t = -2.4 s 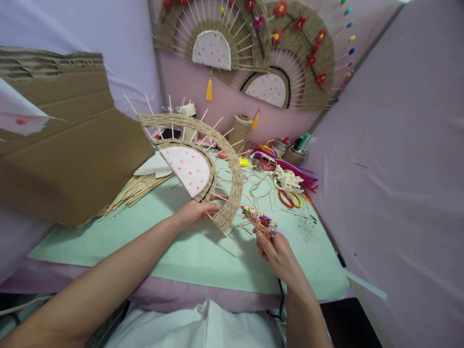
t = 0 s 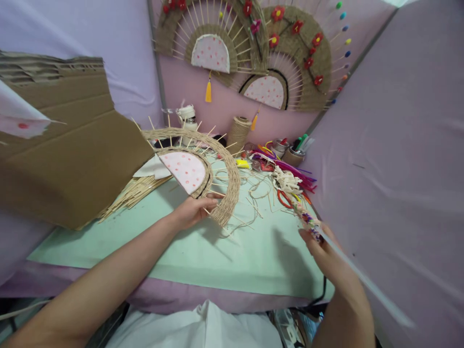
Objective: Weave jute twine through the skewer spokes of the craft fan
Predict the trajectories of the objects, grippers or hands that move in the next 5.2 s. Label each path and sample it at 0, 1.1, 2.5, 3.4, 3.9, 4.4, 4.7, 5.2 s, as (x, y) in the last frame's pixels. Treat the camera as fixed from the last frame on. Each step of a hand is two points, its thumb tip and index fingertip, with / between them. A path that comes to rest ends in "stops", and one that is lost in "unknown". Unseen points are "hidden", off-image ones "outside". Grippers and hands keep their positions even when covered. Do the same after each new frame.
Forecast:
loose strand of jute twine: (254, 201) (260, 192) (252, 186) stops

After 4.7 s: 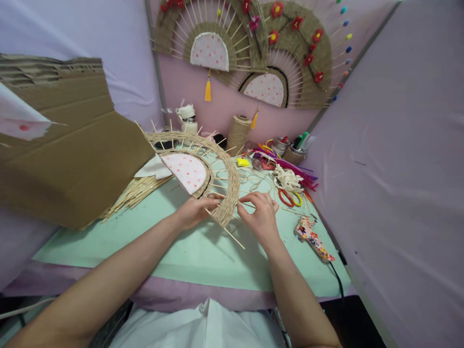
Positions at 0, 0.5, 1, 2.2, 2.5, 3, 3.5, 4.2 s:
right hand: (240, 204)/(239, 204) (240, 205)/(239, 207) (240, 208)/(239, 210) (260, 198)/(259, 200) (248, 201)/(251, 197) (239, 197)/(251, 194) (239, 197)/(251, 194) (238, 199)/(249, 199)

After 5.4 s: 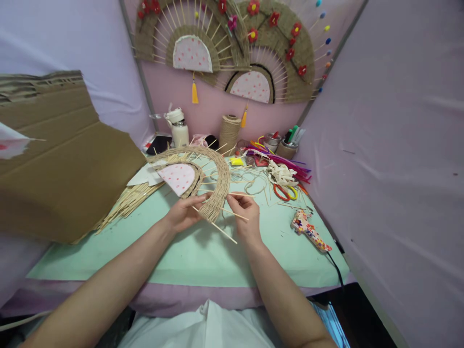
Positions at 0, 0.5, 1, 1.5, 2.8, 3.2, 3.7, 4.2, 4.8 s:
jute and skewer craft fan: (189, 176) (190, 176) (191, 177) (191, 177) (190, 175) (197, 181) (201, 181) (204, 172) (200, 168)
left hand: (206, 198)/(216, 194) (208, 200)/(218, 195) (209, 202)/(218, 197) (209, 203)/(217, 198) (205, 200)/(214, 195) (207, 203)/(216, 197) (191, 185)/(202, 183) (196, 187)/(201, 175) (196, 186)/(201, 173)
right hand: (228, 195)/(227, 196) (229, 195)/(228, 196) (230, 198)/(228, 202) (230, 199)/(229, 202) (246, 193)/(239, 201) (247, 192)/(236, 193) (250, 192)/(239, 190) (244, 216)/(237, 210) (228, 214)/(227, 221)

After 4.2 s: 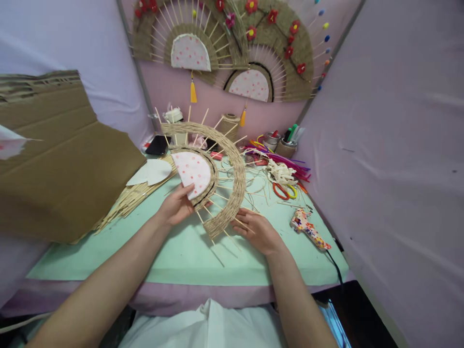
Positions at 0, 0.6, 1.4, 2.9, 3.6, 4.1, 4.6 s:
jute and skewer craft fan: (203, 171) (199, 168) (199, 169) (193, 164) (204, 171) stops
right hand: (243, 215)/(236, 209) (227, 214)/(226, 221) (228, 214)/(227, 223) (235, 193)/(229, 195) (241, 199)/(233, 205) (236, 203)/(232, 206) (254, 183)/(246, 187)

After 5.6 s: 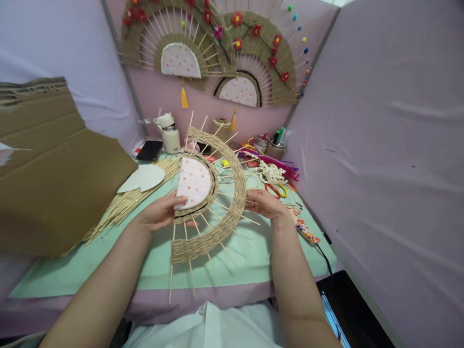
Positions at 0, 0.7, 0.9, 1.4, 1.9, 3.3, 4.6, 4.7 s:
jute and skewer craft fan: (206, 185) (188, 172) (177, 167) (168, 168) (168, 167) (189, 170) (190, 180) (192, 182)
loose strand of jute twine: (251, 181) (251, 181) (251, 181) (251, 181) (231, 198) (248, 193) (239, 194) (239, 194)
left hand: (188, 200)/(195, 183) (173, 185)/(183, 177) (166, 180)/(176, 173) (161, 177)/(169, 169) (165, 178)/(167, 168) (188, 181)/(187, 171) (184, 189)/(190, 181) (186, 191)/(193, 184)
right hand: (245, 193)/(241, 195) (255, 177)/(248, 179) (240, 187)/(237, 182) (209, 222)/(205, 205) (224, 227)/(217, 224) (233, 214)/(241, 223) (229, 208)/(235, 222) (228, 208)/(234, 221)

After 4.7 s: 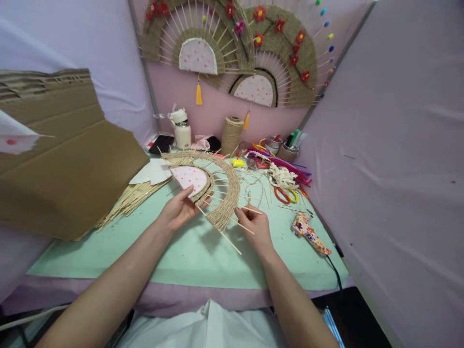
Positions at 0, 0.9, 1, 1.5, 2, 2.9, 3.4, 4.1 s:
jute and skewer craft fan: (201, 179) (202, 195) (202, 195) (201, 195) (200, 195) (197, 196) (197, 197) (198, 203)
loose strand of jute twine: (251, 195) (247, 201) (246, 202) (249, 205) (249, 205) (250, 206) (248, 202) (248, 202)
left hand: (195, 187)/(201, 181) (216, 234)/(221, 233) (216, 235)/(220, 234) (213, 239)/(216, 237) (212, 239)/(216, 237) (206, 231)/(213, 234) (202, 227)/(214, 234) (185, 220)/(200, 218)
right hand: (236, 209)/(241, 222) (234, 225)/(235, 232) (235, 225)/(237, 232) (241, 226)/(248, 234) (245, 227)/(249, 232) (251, 218)/(250, 222) (242, 215)/(247, 229) (242, 216)/(241, 218)

